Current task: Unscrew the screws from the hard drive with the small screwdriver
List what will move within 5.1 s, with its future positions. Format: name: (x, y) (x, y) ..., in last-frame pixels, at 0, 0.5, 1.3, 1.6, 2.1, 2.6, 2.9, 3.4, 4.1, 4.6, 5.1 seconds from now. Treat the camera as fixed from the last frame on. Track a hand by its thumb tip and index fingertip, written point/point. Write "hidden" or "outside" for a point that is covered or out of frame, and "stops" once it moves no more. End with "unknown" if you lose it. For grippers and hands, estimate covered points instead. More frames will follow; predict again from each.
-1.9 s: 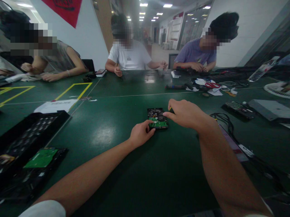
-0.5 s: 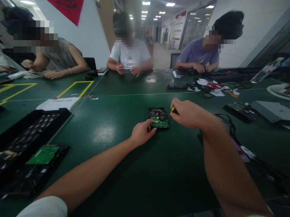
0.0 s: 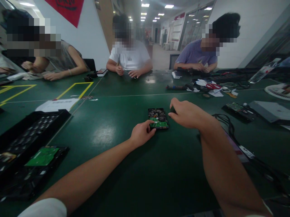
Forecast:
right hand: (171, 113)/(172, 109) (173, 112)/(170, 108) (173, 110)/(172, 107) (170, 113)/(171, 111) (169, 110)/(173, 109) (171, 111)/(174, 108) (171, 112)/(174, 108) (170, 108)/(178, 110) (174, 105)/(178, 109) (171, 109)/(175, 107) (168, 106)/(174, 107)

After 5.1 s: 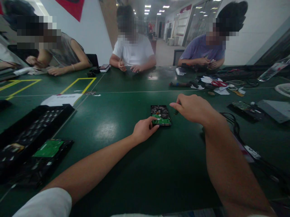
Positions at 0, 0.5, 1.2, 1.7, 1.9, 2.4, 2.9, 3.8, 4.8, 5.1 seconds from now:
right hand: (172, 103)/(178, 104) (172, 104)/(178, 105) (174, 108)/(178, 105) (175, 107)/(177, 105) (177, 107)/(174, 106) (175, 110)/(173, 109) (178, 111)/(173, 110) (177, 111)/(174, 110) (177, 109)/(172, 108) (176, 110)/(171, 107)

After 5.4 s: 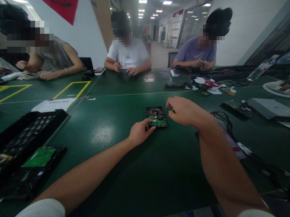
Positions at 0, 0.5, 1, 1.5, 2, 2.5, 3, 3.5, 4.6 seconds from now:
right hand: (171, 110)/(168, 108) (171, 110)/(167, 108) (172, 109)/(168, 108) (172, 109)/(169, 107) (168, 109)/(169, 107) (173, 110)/(170, 107) (167, 109)/(172, 107) (165, 111)/(169, 108) (168, 111)/(170, 106)

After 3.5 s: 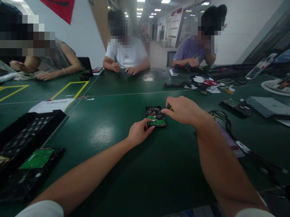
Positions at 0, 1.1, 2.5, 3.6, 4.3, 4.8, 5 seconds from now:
right hand: (164, 110)/(168, 107) (167, 110)/(169, 106) (166, 102)/(170, 107) (166, 106)/(169, 106) (170, 109)/(166, 108) (167, 108)/(165, 107) (166, 109)/(169, 108)

